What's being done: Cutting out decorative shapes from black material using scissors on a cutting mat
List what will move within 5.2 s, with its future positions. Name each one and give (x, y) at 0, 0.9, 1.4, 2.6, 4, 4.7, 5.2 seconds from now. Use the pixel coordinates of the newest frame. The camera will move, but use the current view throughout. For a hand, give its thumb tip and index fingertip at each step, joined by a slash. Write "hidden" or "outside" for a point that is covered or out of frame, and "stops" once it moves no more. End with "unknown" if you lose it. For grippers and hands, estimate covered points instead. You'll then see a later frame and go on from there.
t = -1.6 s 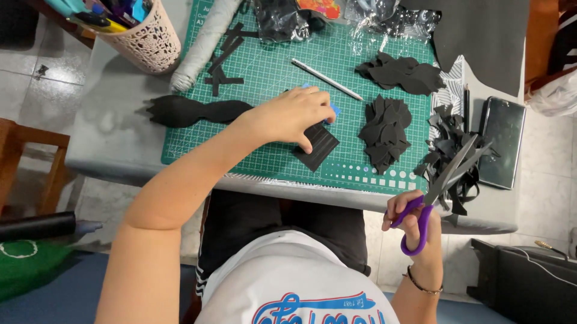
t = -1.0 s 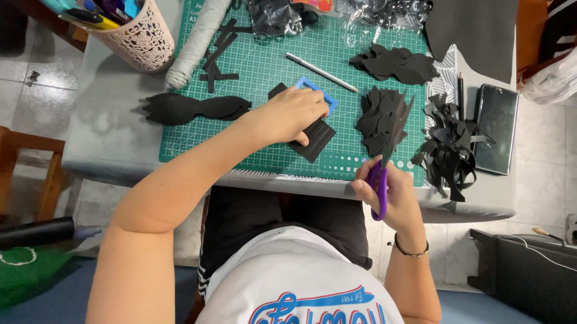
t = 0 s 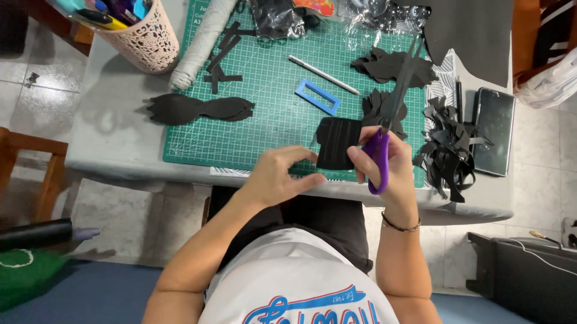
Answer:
purple-handled scissors: (386, 131) (365, 183) (352, 187) stops
black foam piece with traced lines: (338, 144) (316, 123) (315, 124) (314, 125) (316, 132) (318, 140) (316, 133)
left hand: (326, 180)/(317, 163) (337, 139)/(323, 128) (333, 141)/(319, 133) (328, 144)/(315, 144) (327, 151)/(316, 157) (326, 155)/(314, 166) (329, 148)/(318, 162)
right hand: (349, 153)/(357, 145) (346, 214)/(340, 196) (328, 224)/(334, 206) (328, 220)/(334, 209) (327, 222)/(336, 220) (326, 219)/(336, 215) (323, 218)/(335, 218)

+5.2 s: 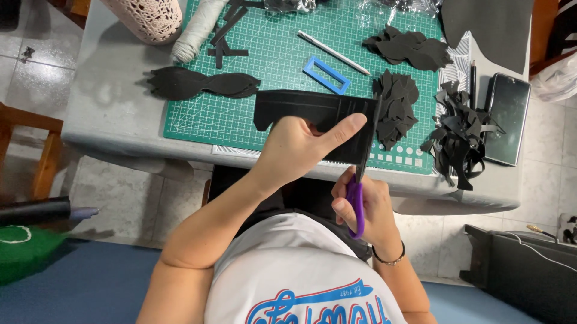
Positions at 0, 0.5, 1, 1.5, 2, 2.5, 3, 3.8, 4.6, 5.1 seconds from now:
purple-handled scissors: (360, 173) (362, 173) (356, 164) (348, 152) (372, 109) (373, 103) (393, 112) (376, 151) (328, 149) (331, 152)
black foam piece with traced lines: (325, 113) (325, 125) (320, 127) (312, 115) (314, 128) (289, 91) (317, 128) (298, 69) (315, 85) (320, 87)
thin black foam sliver: hidden hidden hidden hidden (333, 115) (335, 128) (336, 129) stops
left hand: (338, 129)/(325, 144) (342, 138)/(327, 155) (340, 137)/(327, 156) (335, 120)/(305, 146) (318, 155)/(297, 141) (298, 93)/(292, 88) (317, 136)/(326, 119) (310, 92)/(311, 93) (322, 109)/(322, 112) (326, 112)/(324, 117)
right hand: (329, 201)/(340, 202) (334, 197)/(341, 196) (327, 186)/(334, 190) (332, 166)/(331, 179) (327, 131)/(351, 134) (348, 124)/(363, 127) (349, 129)/(370, 133) (363, 177)/(347, 174) (306, 185)/(312, 173) (308, 186)/(314, 175)

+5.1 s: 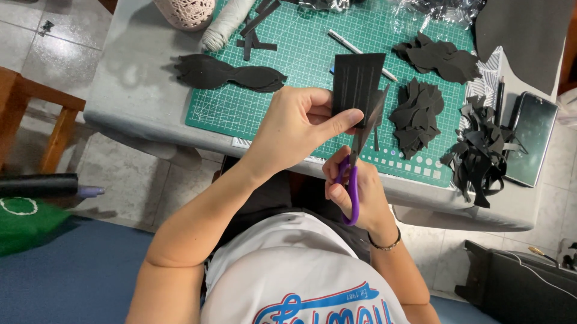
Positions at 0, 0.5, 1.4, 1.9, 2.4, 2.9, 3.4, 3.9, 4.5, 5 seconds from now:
purple-handled scissors: (354, 157) (355, 157) (358, 159) (359, 160) (360, 160) (361, 161) (364, 160) (365, 158) (354, 130) (405, 103)
black foam piece with traced lines: (356, 90) (357, 89) (360, 94) (362, 95) (360, 102) (361, 107) (363, 121) (360, 123) (343, 101) (360, 90)
left hand: (359, 117)/(355, 121) (360, 116)/(356, 120) (361, 106)/(357, 111) (366, 107)/(362, 111) (365, 101)/(361, 103) (365, 105)/(362, 107) (371, 109)/(368, 110) (370, 111)/(367, 112) (350, 90)/(347, 91) (355, 93)/(355, 86)
right hand: (329, 189)/(333, 178) (328, 187)/(335, 182) (328, 188)/(336, 186) (327, 188)/(336, 189) (328, 187)/(337, 189) (328, 185)/(337, 187) (334, 186)/(341, 186) (334, 183)/(340, 184) (334, 146)/(336, 158) (362, 111)/(365, 111)

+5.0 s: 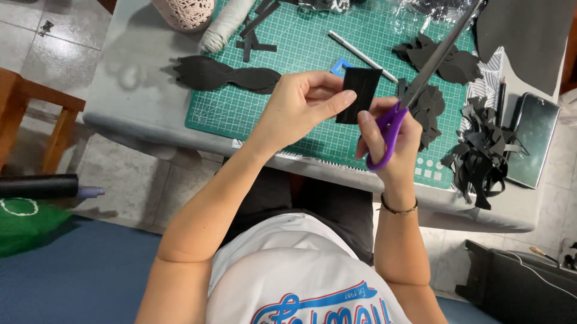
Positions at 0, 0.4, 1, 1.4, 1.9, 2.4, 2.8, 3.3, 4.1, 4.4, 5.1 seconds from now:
purple-handled scissors: (405, 106) (409, 107) (355, 154) (357, 156) (359, 160) (362, 162) stops
black foam piece with traced lines: (359, 94) (366, 88) (374, 90) (377, 91) (381, 93) (385, 93) (389, 94) (384, 104) (382, 105) (385, 114) (381, 121)
left hand: (354, 97)/(354, 90) (349, 104)/(351, 101) (355, 106)/(357, 106) (357, 109)/(360, 108) (358, 115)/(361, 116) (359, 116)/(363, 119) (362, 117)/(365, 118) (362, 113)/(364, 112) (365, 99)/(366, 100) (367, 109)/(367, 108) (368, 105)/(369, 105)
right hand: (362, 114)/(364, 114) (372, 119)/(368, 119) (332, 183)/(335, 175) (331, 186)/(337, 179) (334, 188)/(341, 183) (332, 191)/(341, 189) stops

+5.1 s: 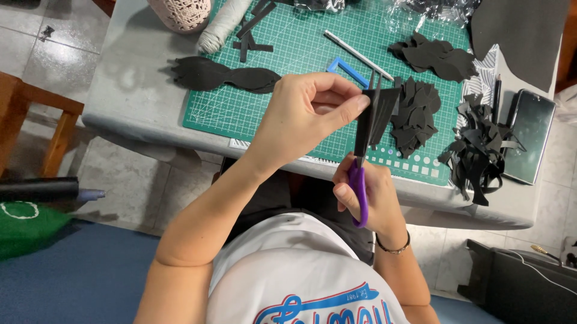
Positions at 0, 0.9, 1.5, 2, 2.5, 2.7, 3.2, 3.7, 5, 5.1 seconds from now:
purple-handled scissors: (360, 160) (337, 165) (336, 160) (366, 167) (390, 166) (399, 153) (423, 137) (425, 124) (362, 172) (362, 173)
black foam piece with traced lines: (377, 117) (344, 133) (331, 129) (331, 129) (332, 134) (374, 122) (378, 146) (375, 138) (378, 108) (378, 107)
narrow black foam strip: hidden hidden (322, 130) (294, 77) (265, 24) stops
left hand: (363, 101)/(365, 101) (332, 128)/(332, 126) (321, 118)/(321, 117) (290, 24)/outside (331, 131)/(338, 118) (372, 130)/(364, 134) (359, 152)/(360, 175) (355, 158)/(354, 151) (360, 133)/(360, 132) (360, 134)/(361, 133)
right hand: (330, 186)/(339, 189) (317, 185)/(323, 191) (318, 180)/(322, 191) (343, 186)/(351, 198) (364, 181)/(366, 192) (375, 163)/(360, 161) (382, 148)/(377, 157) (380, 137)/(381, 141) (336, 201)/(342, 195) (336, 200)/(343, 196)

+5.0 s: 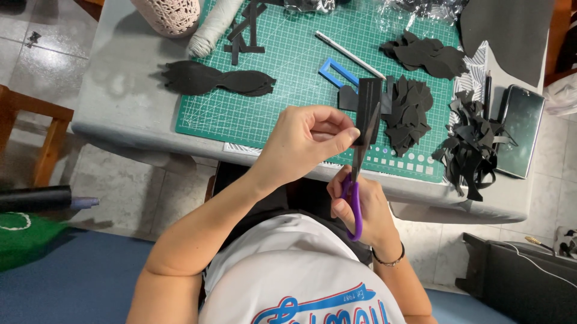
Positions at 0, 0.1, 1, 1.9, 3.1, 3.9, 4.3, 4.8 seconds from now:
purple-handled scissors: (355, 173) (355, 173) (356, 176) (356, 177) (357, 174) (358, 172) (336, 158) (370, 176)
black foam piece with traced lines: (368, 110) (368, 109) (371, 118) (366, 120) (372, 137) (371, 138) (345, 120) (345, 120)
left hand: (351, 134)/(352, 133) (352, 135)/(353, 133) (354, 131)/(355, 131) (355, 120)/(355, 120) (361, 128)/(361, 127) (358, 134)/(358, 134) (324, 127)/(324, 127) (277, 34)/(265, 23)
right hand: (330, 202)/(337, 196) (330, 202)/(337, 197) (330, 202)/(338, 200) (327, 202)/(338, 204) (332, 199)/(341, 197) (331, 193)/(340, 195) (321, 175)/(324, 190) (349, 194)/(357, 207)

